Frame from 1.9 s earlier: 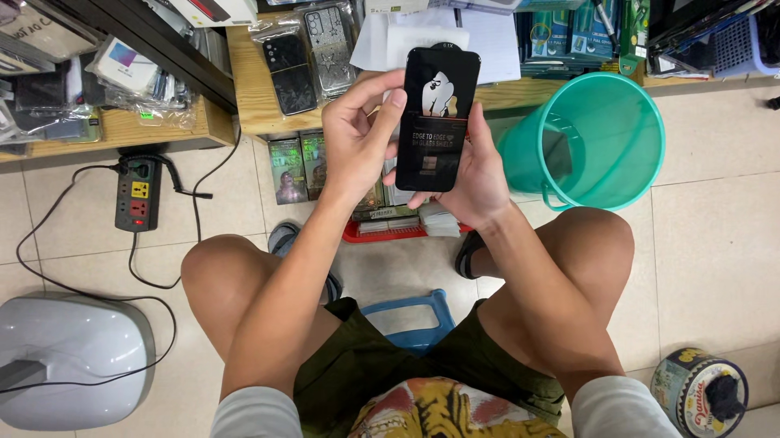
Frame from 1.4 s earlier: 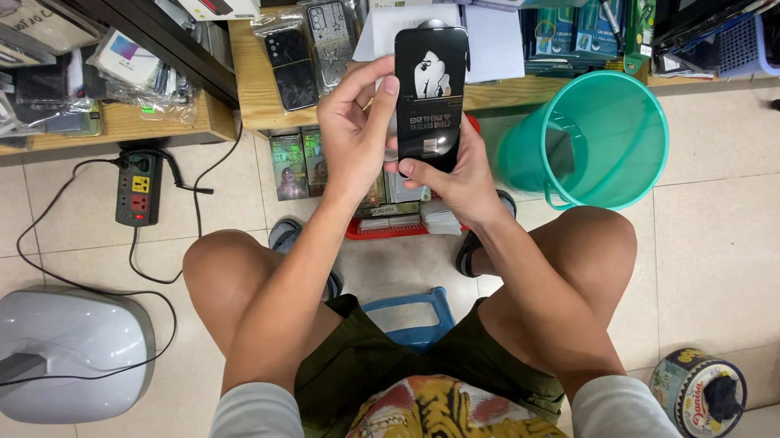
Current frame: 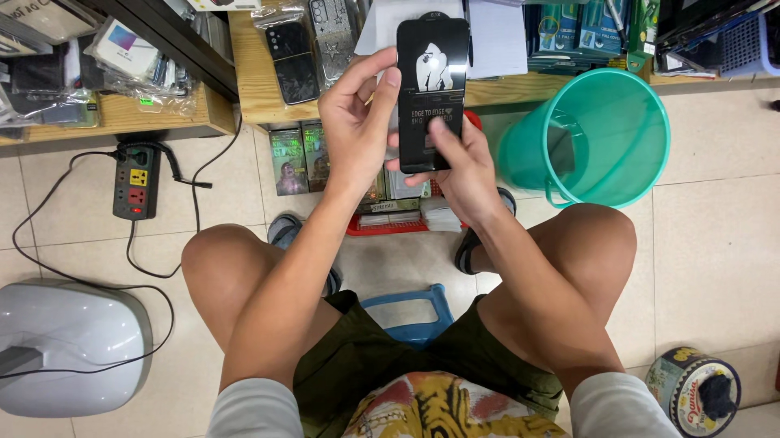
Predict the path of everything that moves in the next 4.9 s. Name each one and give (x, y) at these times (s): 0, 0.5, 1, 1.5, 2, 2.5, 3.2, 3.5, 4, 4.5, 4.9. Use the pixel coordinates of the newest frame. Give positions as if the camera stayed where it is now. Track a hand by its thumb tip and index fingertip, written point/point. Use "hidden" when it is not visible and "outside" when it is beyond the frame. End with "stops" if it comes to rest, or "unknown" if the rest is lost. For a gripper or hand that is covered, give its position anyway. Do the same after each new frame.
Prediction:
black glass screen protector with gorilla logo: (431, 94) (436, 94) (424, 95) (444, 128) (427, 102) (431, 85) (423, 84) (423, 84) (423, 85) (489, 67) (541, 56)
white paper sleeve: hidden hidden (391, 70) (421, 97) (390, 76) (419, 123) (397, 88) (395, 88) (396, 89) (423, 104) (427, 109)
left hand: (393, 74)/(397, 56) (398, 77)/(394, 44) (388, 72)/(406, 68) (422, 94)/(439, 95) (394, 79)/(409, 73) (413, 97)/(424, 77) (393, 74)/(398, 53) (393, 74)/(401, 52) (394, 74)/(400, 51) (414, 87)/(418, 103) (430, 104)/(427, 121)
right hand: (433, 121)/(411, 116) (473, 99)/(409, 112) (446, 94)/(433, 126) (481, 80)/(487, 77) (444, 106)/(447, 100) (427, 109)/(435, 99) (454, 102)/(459, 79) (452, 104)/(460, 83) (458, 102)/(458, 83) (472, 103)/(485, 58) (536, 65)/(634, 10)

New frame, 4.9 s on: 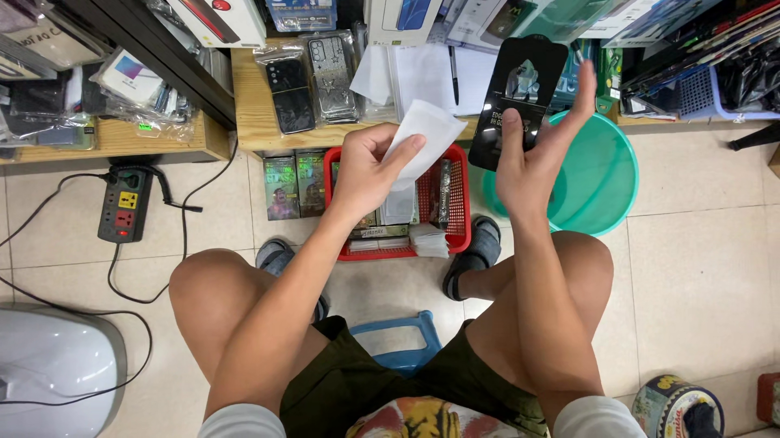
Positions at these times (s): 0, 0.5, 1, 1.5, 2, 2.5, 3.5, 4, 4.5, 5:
black glass screen protector with gorilla logo: (517, 103) (472, 132) (487, 129) (487, 129) (494, 125) (470, 134) (515, 104) (506, 104) (489, 112) (470, 130)
white paper sleeve: (417, 146) (419, 172) (429, 177) (430, 176) (434, 178) (417, 193) (419, 193) (421, 193) stops
left hand: (420, 141)/(417, 156) (424, 160)/(417, 174) (440, 189)/(424, 185) (442, 196)/(408, 187) (448, 200)/(418, 187) (443, 186)/(434, 180) (440, 170)/(409, 187) (441, 172)/(404, 186) (447, 177)/(435, 190) (444, 175)/(444, 184)
right hand: (513, 111)/(593, 70) (453, 148)/(451, 151) (473, 141)/(466, 144) (473, 144)/(468, 144) (480, 143)/(478, 146) (458, 155)/(456, 157) (510, 112)/(569, 63) (505, 116)/(549, 68) (482, 124)/(518, 101) (502, 122)/(526, 71)

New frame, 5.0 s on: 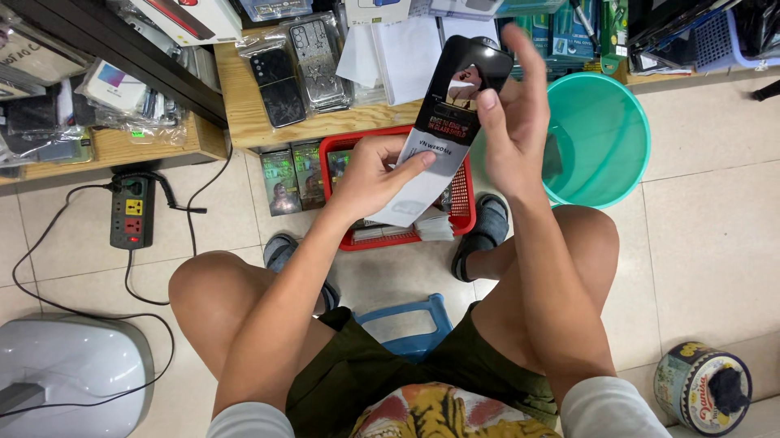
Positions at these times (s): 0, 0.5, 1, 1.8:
white paper sleeve: (417, 179) (405, 176) (421, 146) (392, 141)
left hand: (433, 156)/(435, 166) (418, 136)/(425, 139) (426, 151)/(425, 139) (343, 101)/(339, 86)
right hand: (486, 94)/(509, 34) (421, 145)/(424, 121) (469, 96)/(465, 91) (402, 149)/(403, 147)

